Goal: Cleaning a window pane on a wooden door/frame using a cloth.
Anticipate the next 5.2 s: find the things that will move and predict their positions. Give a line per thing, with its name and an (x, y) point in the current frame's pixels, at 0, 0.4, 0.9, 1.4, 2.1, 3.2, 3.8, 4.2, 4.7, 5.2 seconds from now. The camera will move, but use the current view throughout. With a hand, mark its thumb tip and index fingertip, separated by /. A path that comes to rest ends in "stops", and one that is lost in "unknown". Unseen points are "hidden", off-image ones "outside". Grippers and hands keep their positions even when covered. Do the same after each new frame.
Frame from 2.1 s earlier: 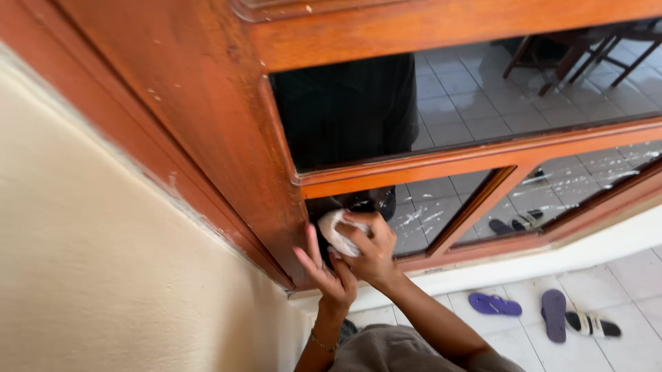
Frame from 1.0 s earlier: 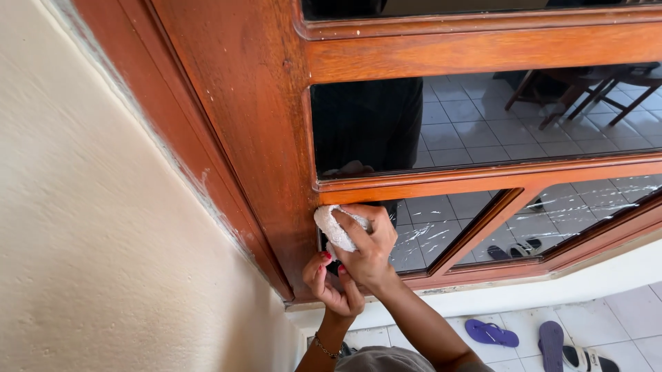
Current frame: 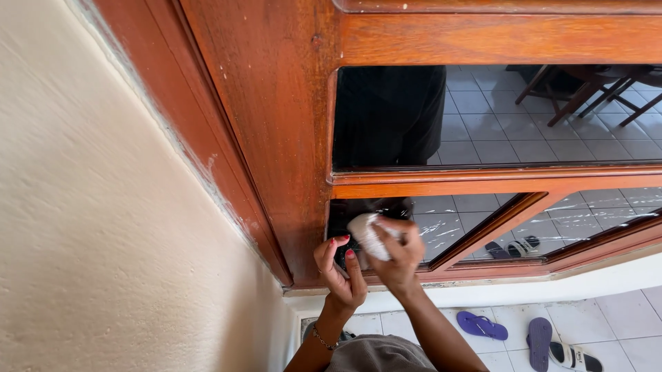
white cleaning cloth: (370, 235) (350, 239) (452, 222) (441, 221) (515, 211) (498, 204) (479, 204) (428, 235) (449, 224) (455, 215)
left hand: (349, 253)/(334, 239) (335, 256)/(317, 245) (348, 256)/(334, 245) (365, 253)/(350, 233) (363, 247)/(347, 228) (389, 251)/(379, 226) (414, 254)/(414, 230) (416, 257)/(417, 232) (412, 255)/(410, 231) (413, 258)/(412, 234)
right hand: (359, 241)/(370, 228) (340, 246)/(350, 230) (438, 208)/(461, 208) (420, 205)/(446, 201) (503, 189)/(522, 194) (480, 191)/(508, 186) (463, 202)/(491, 196) (418, 235)/(435, 228) (440, 222)/(458, 217) (445, 210)/(468, 205)

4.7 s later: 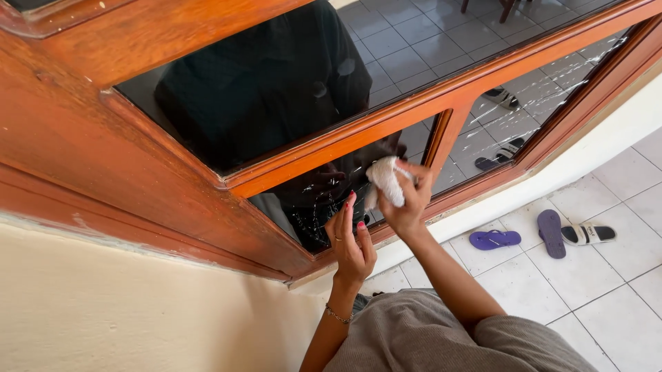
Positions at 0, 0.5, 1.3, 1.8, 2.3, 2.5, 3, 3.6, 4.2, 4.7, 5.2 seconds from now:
white cleaning cloth: (387, 181) (387, 171) (383, 185) (380, 189) (391, 178) (402, 165) (408, 160) (373, 184) (352, 205) (350, 200) (354, 193)
left hand: (362, 223)/(349, 203) (365, 225)/(351, 204) (367, 224)/(353, 203) (364, 224)/(350, 204) (363, 224)/(350, 202) (360, 222)/(345, 202) (357, 221)/(340, 204) (348, 223)/(332, 205) (346, 229)/(330, 210) (337, 229)/(318, 216) (334, 230)/(317, 217)
right hand: (380, 181)/(391, 171) (378, 169)/(392, 158) (372, 184)/(389, 176) (373, 188)/(389, 182) (379, 177)/(397, 173) (385, 161)/(405, 155) (391, 157)/(415, 147) (361, 184)/(380, 173) (343, 205)/(360, 191) (341, 204)/(354, 196) (344, 196)/(358, 189)

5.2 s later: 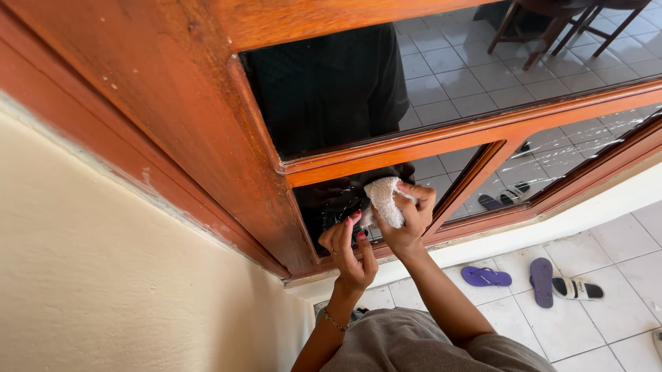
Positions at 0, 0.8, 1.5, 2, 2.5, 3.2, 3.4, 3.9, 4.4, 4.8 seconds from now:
white cleaning cloth: (385, 202) (373, 218) (370, 205) (358, 214) (357, 210) (350, 222) (347, 218) (333, 229) (321, 232) (314, 215)
left hand: (360, 235)/(349, 218) (360, 233)/(347, 215) (348, 235)/(335, 220) (346, 237)/(332, 221) (347, 240)/(330, 225) (338, 244)/(319, 232) (334, 245)/(315, 232) (324, 247)/(318, 228) (331, 261)/(314, 238) (327, 249)/(309, 222)
right hand: (373, 204)/(391, 199) (359, 221)/(377, 212) (358, 211)/(374, 200) (347, 219)/(359, 207) (348, 214)/(357, 200) (342, 232)/(346, 215) (339, 224)/(346, 208) (324, 239)/(330, 219) (317, 239)/(318, 223) (310, 226)/(313, 203)

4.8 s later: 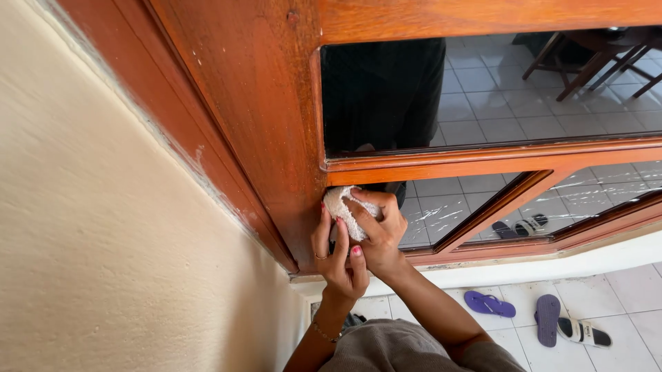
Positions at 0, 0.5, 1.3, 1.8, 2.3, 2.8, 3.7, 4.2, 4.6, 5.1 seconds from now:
white cleaning cloth: (346, 210) (341, 231) (350, 220) (350, 227) (357, 222) (370, 223) (377, 232) (381, 222) (388, 223) (398, 224)
left hand: (353, 247)/(340, 217) (345, 255)/(337, 232) (353, 245)/(344, 220) (353, 251)/(346, 228) (360, 245)/(353, 222) (372, 245)/(368, 225) (377, 252)/(375, 234) (380, 244)/(379, 224) (388, 242)/(387, 224) (397, 242)/(397, 226)
right hand: (339, 220)/(348, 198) (340, 239)/(344, 222) (350, 231)/(352, 214) (349, 236)/(352, 219) (357, 232)/(360, 214) (367, 230)/(374, 215) (374, 235)/(384, 223) (377, 231)/(388, 215) (381, 226)/(393, 212) (389, 228)/(404, 215)

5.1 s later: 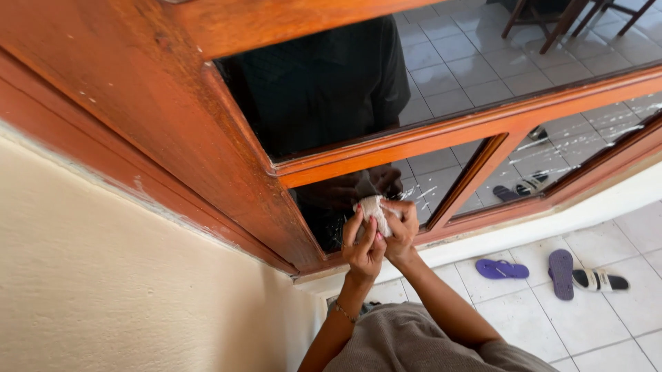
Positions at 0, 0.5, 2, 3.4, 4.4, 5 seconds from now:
white cleaning cloth: (374, 214) (377, 220) (396, 208) (416, 199) (420, 201) (422, 207)
left hand: (377, 232)/(374, 216) (381, 237)/(377, 222) (398, 224)/(397, 210) (416, 217)/(418, 203) (418, 218)/(421, 203) (420, 224)/(423, 208)
right hand: (367, 219)/(378, 204) (373, 224)/(382, 210) (391, 214)/(401, 199) (402, 200)/(417, 192) (403, 202)/(418, 195) (404, 207)/(419, 200)

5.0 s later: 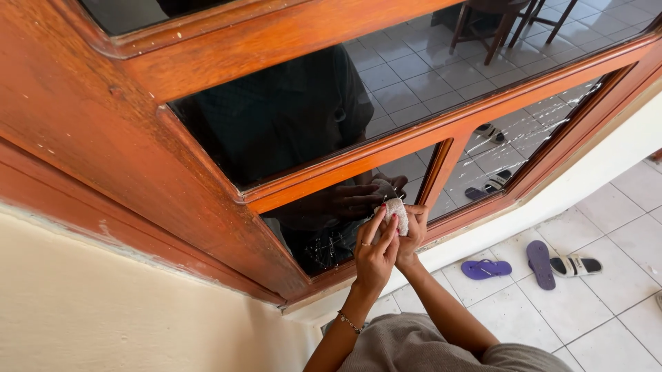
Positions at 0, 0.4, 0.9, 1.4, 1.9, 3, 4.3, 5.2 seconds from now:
white cleaning cloth: (396, 215) (400, 211) (403, 204) (406, 203) (412, 195) (410, 209) (420, 198) (426, 205)
left hand: (397, 231)/(397, 216) (400, 229)/(400, 214) (402, 225)/(403, 209) (406, 224)/(406, 207) (411, 222)/(411, 202) (409, 232)/(408, 215) (418, 225)/(418, 204) (435, 229)/(430, 211)
right hand: (380, 217)/(393, 208) (384, 212)/(398, 202) (388, 205)/(404, 197) (391, 203)/(409, 196) (393, 197)/(414, 187) (400, 208)/(414, 202) (411, 199)/(427, 189) (423, 216)/(432, 199)

